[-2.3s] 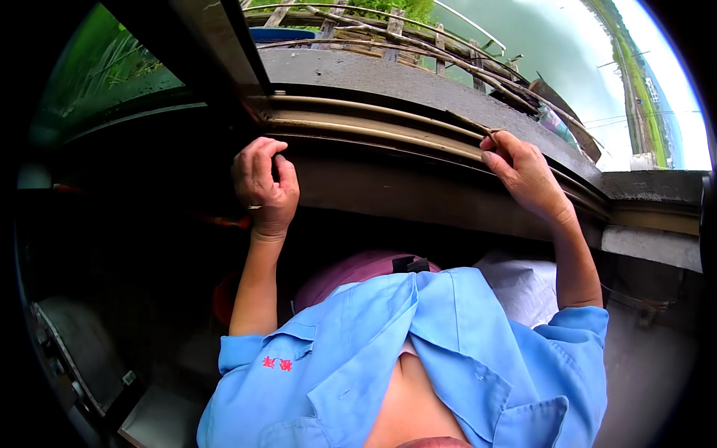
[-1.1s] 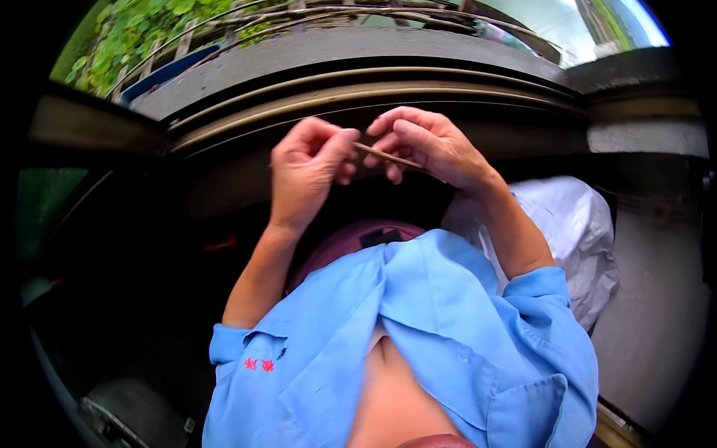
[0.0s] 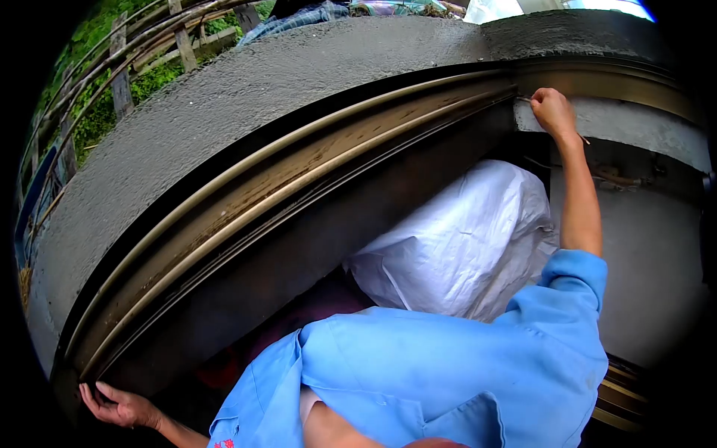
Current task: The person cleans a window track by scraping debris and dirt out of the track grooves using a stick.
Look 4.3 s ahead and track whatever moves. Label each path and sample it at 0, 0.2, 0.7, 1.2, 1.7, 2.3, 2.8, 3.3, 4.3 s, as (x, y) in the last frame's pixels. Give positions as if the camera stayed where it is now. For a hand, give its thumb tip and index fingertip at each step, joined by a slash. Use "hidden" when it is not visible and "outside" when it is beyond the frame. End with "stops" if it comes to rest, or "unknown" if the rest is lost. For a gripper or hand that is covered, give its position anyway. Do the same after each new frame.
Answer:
thin brown wooden stick: (553, 115) (550, 118) (545, 107) (546, 103) (543, 119) (539, 120) (541, 117) (539, 119) (489, 142)
right hand: (532, 97)/(532, 97) (531, 99)/(531, 100) (514, 93)/(517, 95) (516, 93)/(516, 94) (512, 101)/(514, 103) (507, 98)/(510, 100) (510, 98)/(510, 100) (505, 99)/(509, 102) (451, 138)/(454, 133)

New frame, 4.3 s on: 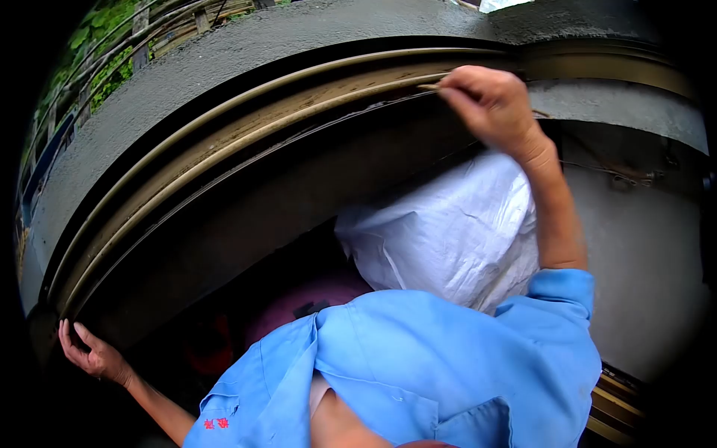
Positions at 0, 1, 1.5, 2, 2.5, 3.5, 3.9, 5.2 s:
thin brown wooden stick: (485, 95) (367, 85) (397, 88) (380, 90) (420, 70) (336, 106) (375, 105) (139, 216)
right hand: (445, 90)/(450, 88) (340, 116)/(354, 108) (382, 108)/(386, 100) (359, 115)/(364, 106) (387, 95)/(394, 90) (305, 135)/(321, 126) (341, 123)/(357, 118) (125, 253)/(125, 250)

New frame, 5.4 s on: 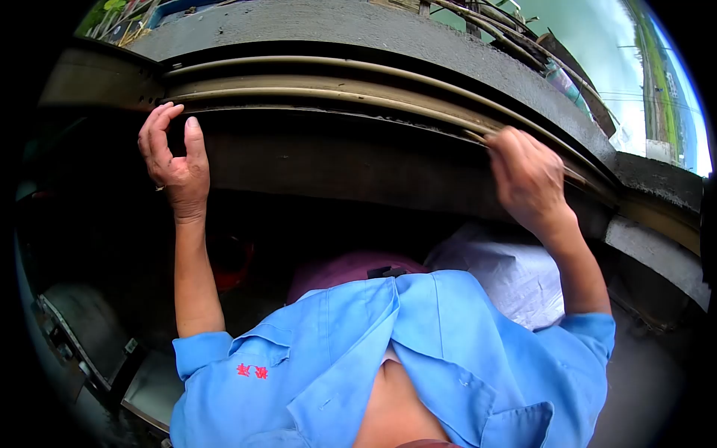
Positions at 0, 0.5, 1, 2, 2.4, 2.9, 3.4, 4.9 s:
thin brown wooden stick: (525, 155) (347, 94) (495, 132) (261, 82) (236, 85) (218, 92) (213, 106) (206, 159)
left hand: (191, 118)/(181, 106) (189, 115)/(179, 104) (185, 119)/(180, 105) (180, 125)/(171, 110) (173, 135)/(156, 124) (181, 134)/(163, 123) (181, 135)/(163, 125) (183, 137)/(160, 129)
right hand: (493, 148)/(495, 147) (304, 107)/(304, 103) (467, 133)/(472, 130) (223, 95)/(226, 87) (206, 98)/(204, 88) (187, 108)/(188, 96) (184, 128)/(182, 108) (178, 110)/(190, 102)

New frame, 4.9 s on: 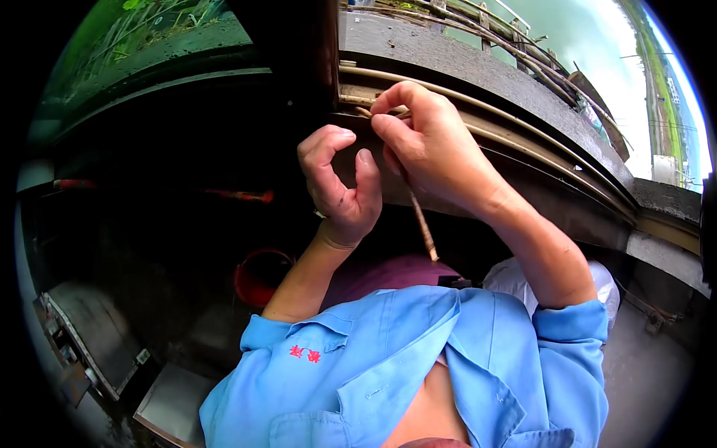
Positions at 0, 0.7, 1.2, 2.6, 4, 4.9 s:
thin brown wooden stick: (406, 179) (611, 172) (607, 121) (568, 187) (583, 193) (590, 196)
left hand: (366, 150)/(350, 134) (361, 153)/(343, 131) (358, 152)/(346, 134) (346, 143)/(342, 127) (341, 137)/(334, 121) (345, 135)/(339, 121)
right hand: (376, 120)/(376, 114) (600, 126)/(554, 80) (560, 144)/(558, 136) (578, 192)/(585, 198) (592, 198)/(601, 206) (600, 201)/(609, 207)

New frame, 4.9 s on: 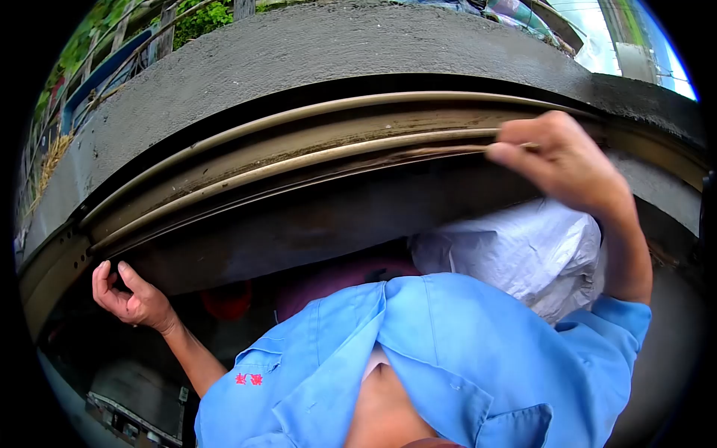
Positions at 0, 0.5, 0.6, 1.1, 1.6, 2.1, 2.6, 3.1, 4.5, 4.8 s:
thin brown wooden stick: (476, 149) (516, 150) (503, 146) (469, 153) (503, 147) (468, 153) (534, 142) (553, 138) (571, 142) (571, 147)
right hand: (499, 155)/(527, 159) (529, 154)/(559, 166) (515, 153)/(545, 165) (495, 154)/(524, 165) (510, 149)/(537, 162) (496, 156)/(529, 170) (545, 144)/(561, 157) (561, 139)/(578, 154) (570, 144)/(588, 162) (570, 144)/(585, 159)

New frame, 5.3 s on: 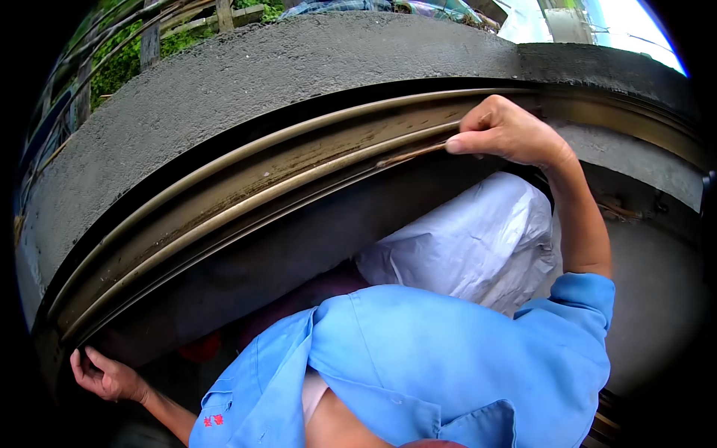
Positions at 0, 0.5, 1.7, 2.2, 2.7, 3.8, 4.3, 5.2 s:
thin brown wooden stick: (439, 146) (362, 167) (471, 134) (516, 98) (605, 83) (530, 90) (545, 101) (538, 101)
right hand: (460, 143)/(497, 151) (392, 156)/(421, 146) (481, 133)/(505, 146) (514, 101)/(536, 115) (599, 92)/(583, 94) (500, 92)/(496, 94) (525, 99)/(512, 110) (517, 95)/(506, 112)

